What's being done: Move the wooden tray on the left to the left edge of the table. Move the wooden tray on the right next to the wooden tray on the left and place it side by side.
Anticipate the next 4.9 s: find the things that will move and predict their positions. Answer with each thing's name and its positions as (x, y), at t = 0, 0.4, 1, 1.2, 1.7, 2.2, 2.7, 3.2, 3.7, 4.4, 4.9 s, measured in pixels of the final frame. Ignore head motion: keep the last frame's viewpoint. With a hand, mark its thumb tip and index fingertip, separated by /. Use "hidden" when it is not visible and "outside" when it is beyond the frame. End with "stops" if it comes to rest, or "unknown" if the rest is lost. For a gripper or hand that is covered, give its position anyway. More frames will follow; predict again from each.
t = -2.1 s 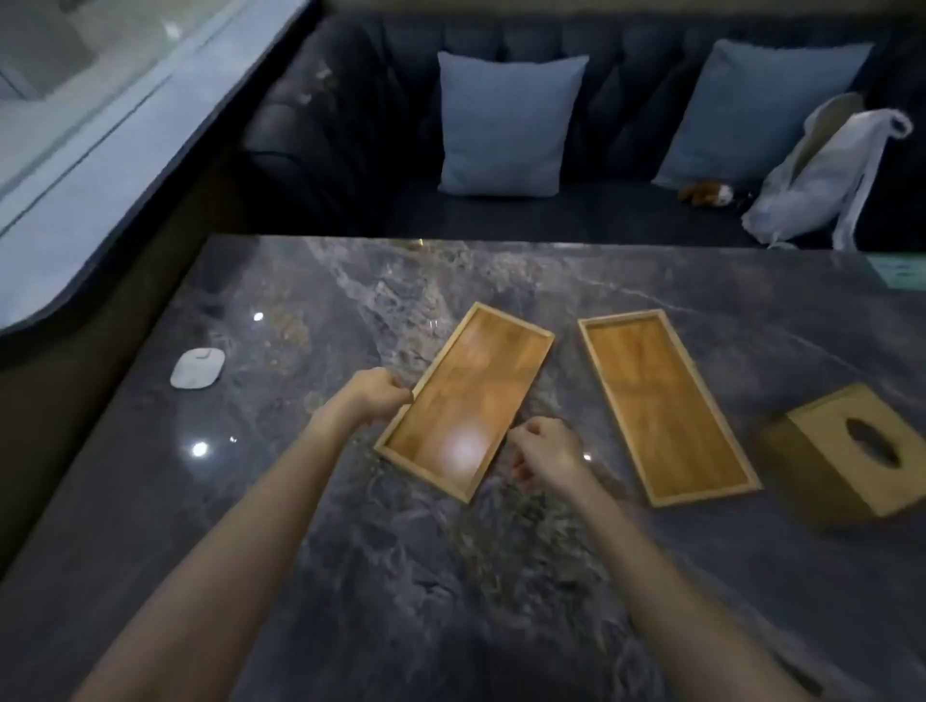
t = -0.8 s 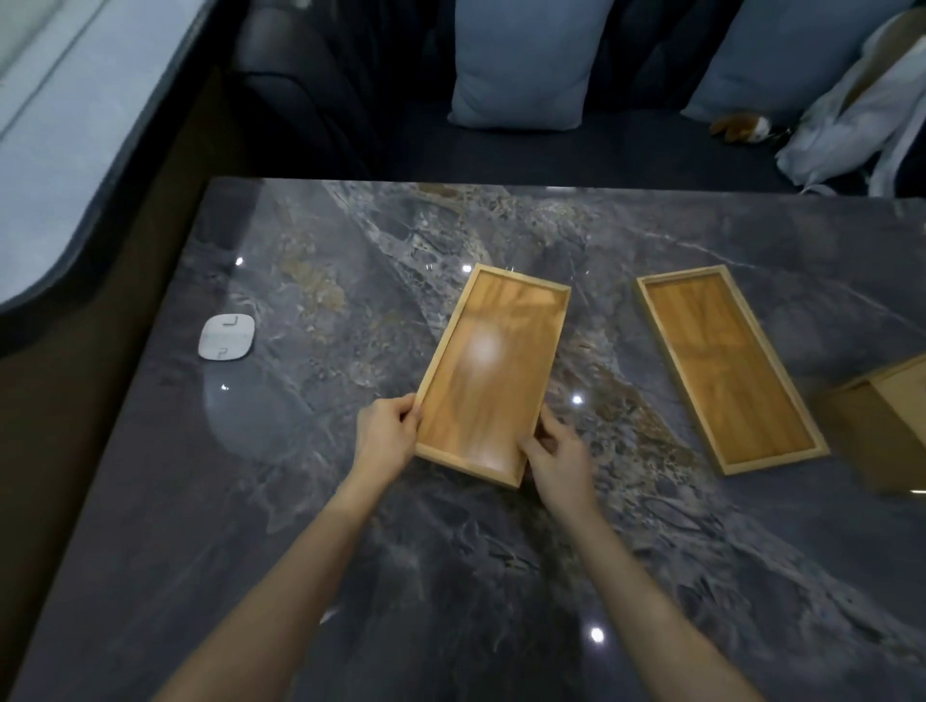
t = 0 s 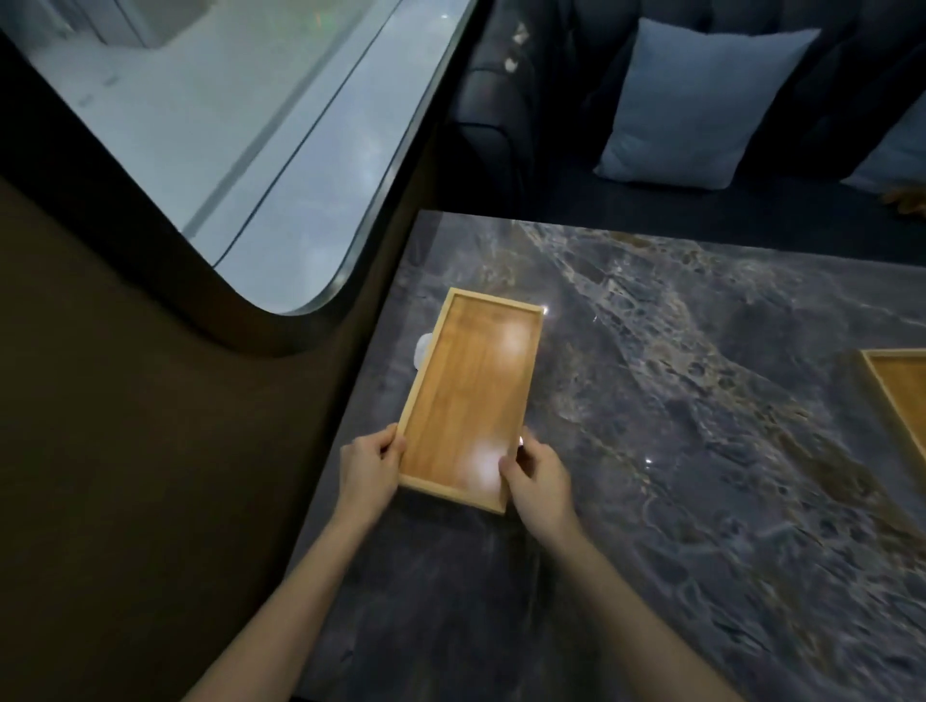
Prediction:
rectangular wooden tray: (472, 397) (419, 406) (408, 406) (407, 407) (412, 405) (410, 406) (409, 408) stops
rectangular wooden tray: (906, 394) (906, 394) (906, 394) (906, 394) (906, 394) (906, 394) (906, 394) (906, 394) (906, 394) (906, 394) (910, 456)
left hand: (400, 433)/(393, 419) (350, 452)/(341, 439) (338, 454)/(333, 440) (338, 458)/(334, 444) (344, 462)/(340, 446) (342, 463)/(338, 445) (341, 461)/(337, 445) (359, 439)/(345, 415) (564, 390)/(544, 411) outside outside
right hand: (503, 451)/(499, 426) (451, 454)/(466, 420) (435, 456)/(455, 419) (435, 456)/(455, 419) (443, 452)/(462, 417) (440, 455)/(461, 419) (438, 456)/(459, 421) (442, 456)/(448, 453) (660, 425)/(641, 432) outside outside

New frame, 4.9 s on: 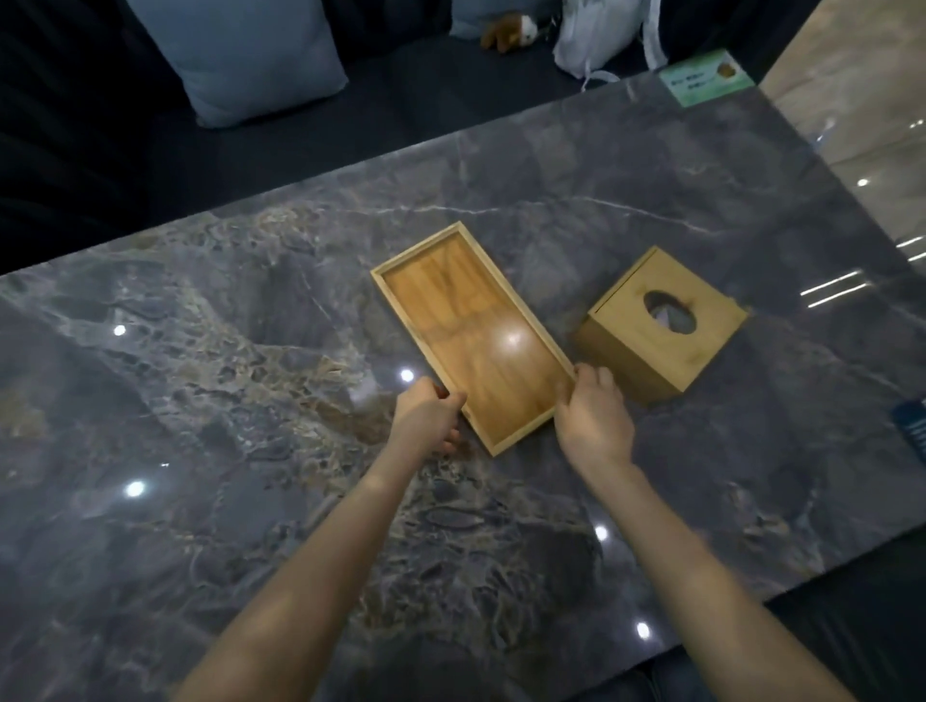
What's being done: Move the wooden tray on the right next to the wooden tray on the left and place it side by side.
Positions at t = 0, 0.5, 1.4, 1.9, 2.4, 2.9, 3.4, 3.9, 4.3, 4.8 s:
rectangular wooden tray: (476, 336) (476, 336) (310, 365) (114, 469) (34, 536) (40, 538) (41, 535) (42, 531) (46, 531) (27, 550)
left hand: (464, 387)/(449, 399) (472, 407)/(449, 391) (298, 456)/(280, 414) (83, 572)/(63, 540) outside outside outside outside outside outside
right hand: (568, 384)/(579, 370) (580, 378)/(577, 373) (429, 393)/(422, 393) (227, 498)/(232, 494) (118, 583)/(132, 569) (119, 586)/(132, 575) (117, 590)/(134, 578) (103, 572)/(128, 538) (98, 568)/(113, 528) (80, 597)/(95, 564)

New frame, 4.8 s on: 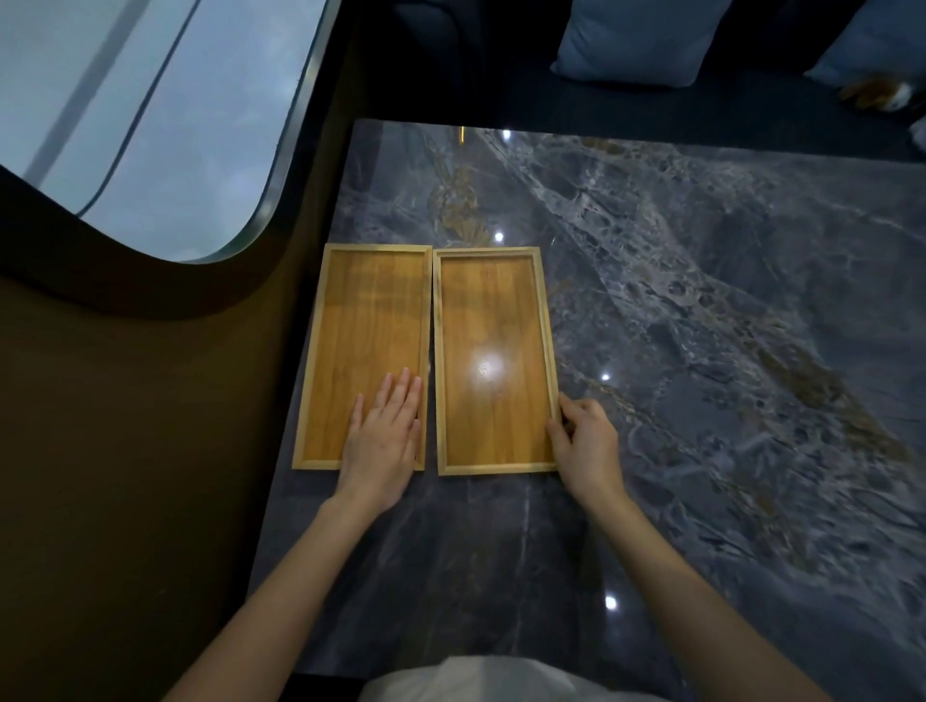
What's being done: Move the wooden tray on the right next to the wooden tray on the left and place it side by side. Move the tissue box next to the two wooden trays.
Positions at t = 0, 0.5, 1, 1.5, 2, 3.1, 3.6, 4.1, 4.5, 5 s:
left hand: (417, 414)/(416, 369) (417, 415)/(413, 372) (416, 417)/(412, 371) (425, 484)/(425, 436) (421, 476)/(423, 441) (470, 442)/(448, 421) outside/(895, 411) outside outside outside
right hand: (554, 416)/(551, 394) (544, 421)/(547, 394) (543, 421)/(551, 392) (542, 421)/(550, 390) (541, 421)/(550, 392) (592, 406)/(589, 419) outside outside outside outside

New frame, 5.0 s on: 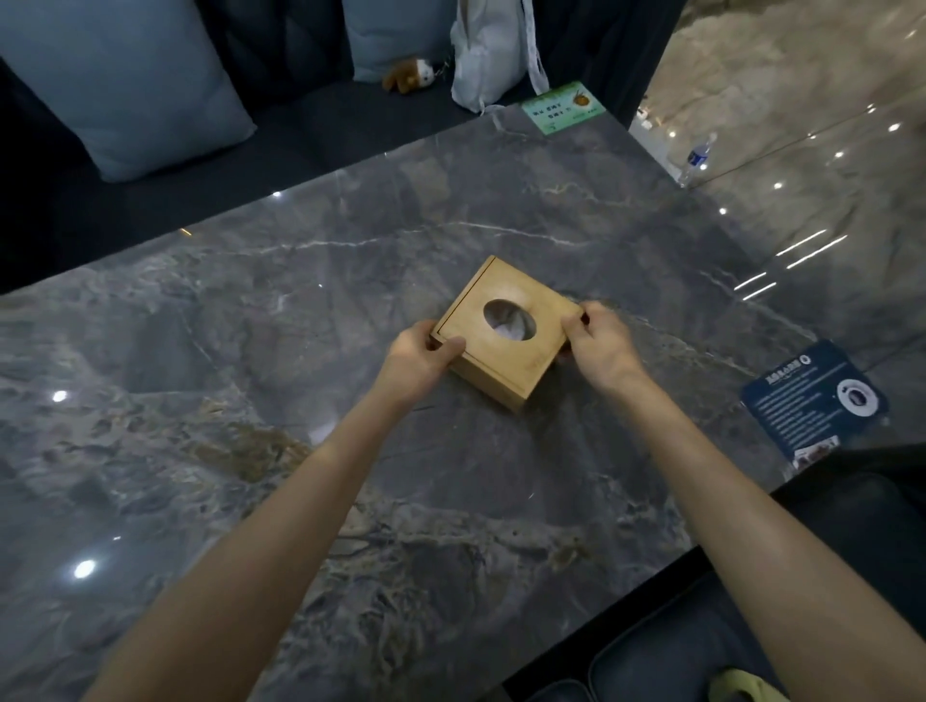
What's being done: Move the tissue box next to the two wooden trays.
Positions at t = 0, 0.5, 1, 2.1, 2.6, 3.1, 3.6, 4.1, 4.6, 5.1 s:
wooden tissue box: (506, 330) (284, 371) outside outside outside outside outside outside outside outside
left hand: (467, 337)/(453, 333) (215, 395)/(221, 384) outside outside outside outside outside outside outside outside
right hand: (567, 310)/(565, 323) (340, 327)/(353, 344) outside outside outside outside outside outside outside outside

